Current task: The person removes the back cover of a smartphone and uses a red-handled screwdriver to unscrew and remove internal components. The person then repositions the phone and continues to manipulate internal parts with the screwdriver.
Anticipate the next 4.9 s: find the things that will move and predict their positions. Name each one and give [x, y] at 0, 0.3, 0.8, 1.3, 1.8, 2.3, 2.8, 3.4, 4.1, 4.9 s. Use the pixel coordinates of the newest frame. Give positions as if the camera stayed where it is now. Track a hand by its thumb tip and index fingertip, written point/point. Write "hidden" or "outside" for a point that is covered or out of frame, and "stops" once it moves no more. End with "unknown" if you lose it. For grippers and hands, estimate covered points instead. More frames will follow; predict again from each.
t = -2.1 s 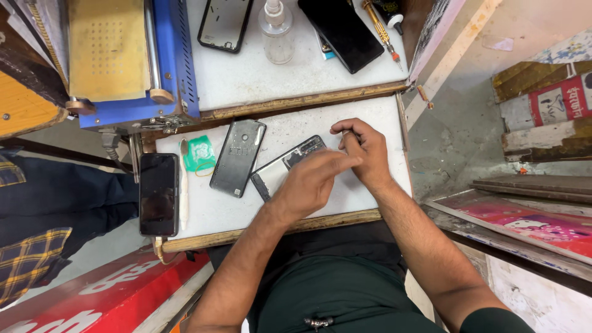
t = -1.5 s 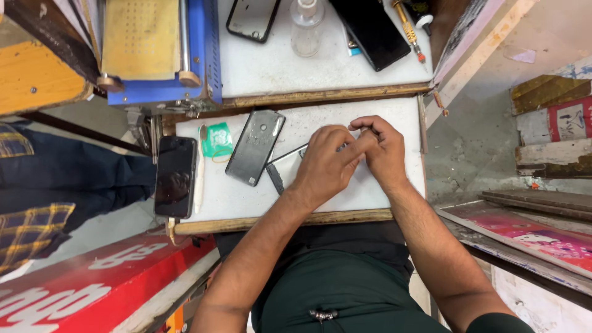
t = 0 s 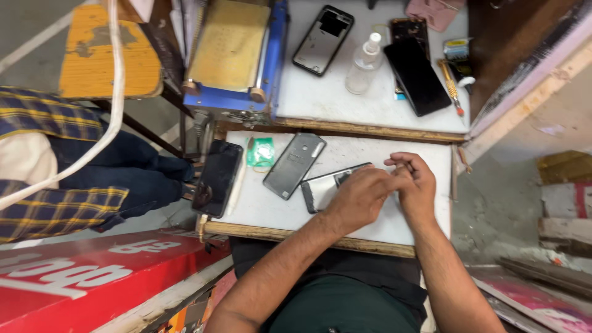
red-handled screwdriver: hidden [319, 181] [270, 191] [267, 176] [295, 211] [271, 153] [300, 153] [271, 147] [266, 149] [294, 167]
opened smartphone with exposed battery: [331, 187] [331, 187] [331, 187] [331, 187] [326, 191] [319, 190] stops
dark gray phone back cover: [295, 166] [295, 166] [295, 164] [300, 157] [307, 154] [306, 150] [321, 155] [314, 155] stops
thin metal pry tool: [408, 167] [396, 177] [389, 181] [381, 184] [376, 179] [373, 183] [373, 180] [372, 182] [372, 183] [367, 188]
left hand: [387, 190]/[406, 177] [320, 189]/[319, 164] [279, 196]/[265, 174] [280, 187]/[264, 158] [304, 223]/[291, 194] [281, 162]/[265, 141] [306, 166]/[297, 141] [279, 147]/[254, 124] [273, 146]/[248, 128] [301, 169]/[280, 147]
right hand: [396, 162]/[390, 152] [389, 168]/[383, 161] [379, 174]/[374, 167] [368, 178]/[363, 171] [366, 174]/[364, 166] [361, 178]/[358, 166] [362, 177]/[357, 169] [361, 178]/[355, 171] [362, 178]/[356, 172] [353, 185]/[350, 178]

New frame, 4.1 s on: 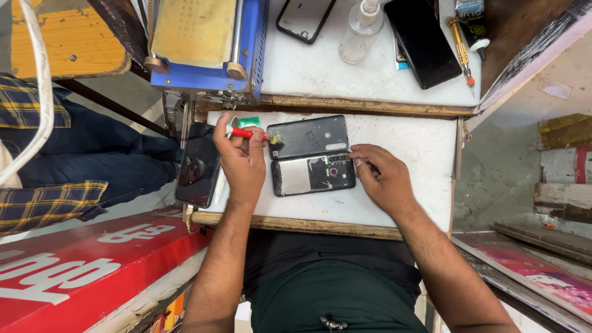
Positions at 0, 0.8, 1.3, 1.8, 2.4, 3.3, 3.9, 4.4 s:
red-handled screwdriver: [252, 135] [284, 153] [263, 164] [243, 164] [224, 175] [296, 206] [300, 205] [303, 208]
thin metal pry tool: [370, 166] [365, 173] [351, 181] [360, 185] [371, 189] [340, 214] stops
left hand: [259, 131]/[230, 112] [292, 154]/[268, 131] [268, 163]/[242, 142] [247, 162]/[217, 145] [228, 173]/[195, 159] [308, 210]/[279, 192] [316, 210]/[286, 192] [319, 212]/[290, 197]
right hand: [359, 162]/[353, 155] [350, 170]/[347, 162] [339, 179]/[336, 172] [337, 183]/[334, 176] [353, 183]/[360, 184] [321, 216]/[328, 209] [326, 212]/[331, 206] [327, 211]/[330, 205]

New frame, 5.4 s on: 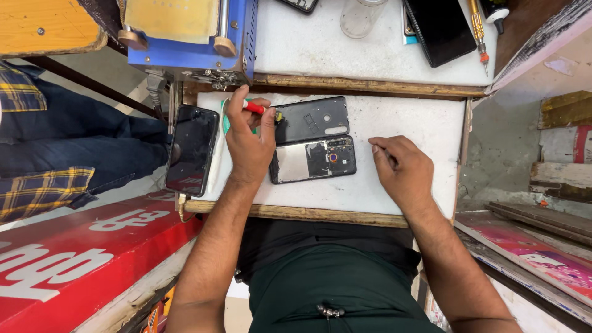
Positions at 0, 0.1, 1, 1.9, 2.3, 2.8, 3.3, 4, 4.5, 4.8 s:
red-handled screwdriver: [260, 110] [262, 110] [326, 154] [326, 148] [359, 165] hidden hidden [294, 114] [313, 134] [318, 138]
thin metal pry tool: [389, 158] [389, 158] [377, 172] [381, 168] [391, 160] [394, 157] [394, 157] [391, 159] [384, 164] [377, 170]
left hand: [272, 111]/[245, 87] [273, 112]/[246, 88] [338, 158]/[317, 129] [336, 151]/[317, 126] [352, 169]/[372, 169] [363, 168]/[389, 156] [354, 172]/[386, 157] [301, 118]/[288, 91] [319, 139]/[299, 108] [325, 142]/[307, 113]
right hand: [374, 149]/[371, 141] [374, 148]/[372, 141] [365, 164]/[356, 158] [366, 159]/[360, 153] [378, 153]/[371, 145] [380, 151]/[374, 142] [379, 150]/[374, 141] [377, 150]/[371, 143] [371, 156]/[366, 148] [362, 161]/[359, 153]

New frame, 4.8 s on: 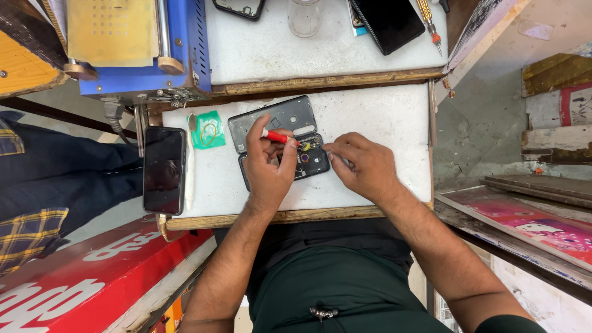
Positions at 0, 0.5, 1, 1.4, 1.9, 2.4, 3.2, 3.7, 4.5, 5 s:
opened smartphone with exposed battery: [300, 159] [300, 159] [300, 159] [300, 159] [300, 159] [300, 159] [300, 159] [300, 159] [248, 175] [246, 178]
thin metal pry tool: [347, 162] [346, 162] [347, 164] [347, 163] [346, 159] [344, 154] [357, 149] [344, 158] hidden hidden
left hand: [291, 143]/[268, 116] [289, 144]/[264, 118] [291, 144]/[266, 119] [290, 143]/[266, 118] [287, 145]/[261, 120] [292, 145]/[267, 122] [314, 155]/[327, 132] [315, 156]/[331, 134] [314, 152]/[324, 131] [312, 157]/[331, 143]
right hand: [331, 156]/[326, 148] [330, 156]/[325, 148] [330, 157]/[325, 149] [330, 157]/[325, 149] [323, 166]/[314, 152] [332, 153]/[326, 141] [343, 143]/[335, 136] [333, 157]/[329, 139] [321, 180]/[323, 144] [321, 179]/[321, 137]

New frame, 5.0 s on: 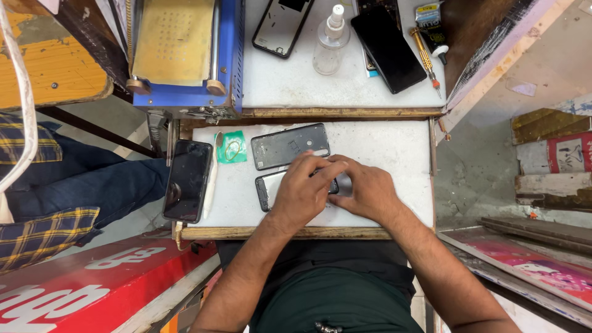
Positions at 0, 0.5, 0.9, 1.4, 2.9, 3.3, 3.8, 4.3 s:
red-handled screwdriver: hidden hidden hidden [252, 143] [255, 152] [303, 160] stops
left hand: [328, 176]/[347, 163] [331, 173]/[344, 156] [336, 177]/[348, 159] [262, 144]/[238, 122] [265, 154]/[236, 134] [311, 164]/[290, 138] [315, 164]/[295, 138] [314, 164]/[295, 140]
right hand: [332, 199]/[334, 160] [329, 199]/[337, 164] [330, 200]/[340, 167] [336, 182]/[339, 163] [341, 177]/[338, 168] stops

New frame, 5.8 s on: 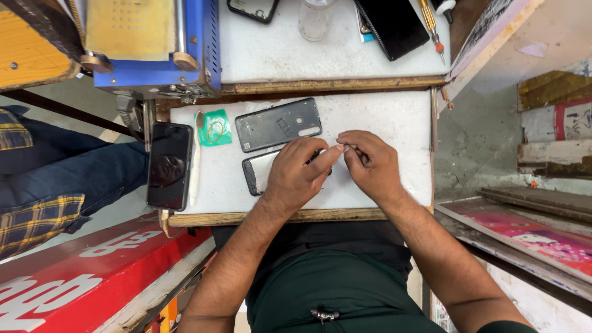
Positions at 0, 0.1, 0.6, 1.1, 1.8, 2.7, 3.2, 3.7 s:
thin metal pry tool: [359, 153] [360, 153] [371, 151] [379, 153] [379, 145] [369, 146] [364, 147] [357, 152]
left hand: [327, 160]/[340, 145] [328, 158]/[346, 145] [327, 155]/[348, 137] [321, 158]/[344, 140] [331, 156]/[347, 137] [332, 153]/[350, 134] [232, 123]/[200, 103] [228, 124]/[191, 104]
right hand: [348, 147]/[340, 139] [348, 147]/[342, 138] [357, 143]/[350, 137] [365, 141]/[358, 136] [368, 138]/[361, 131] [359, 136]/[365, 135] [344, 149]/[351, 146] [338, 156]/[345, 150]

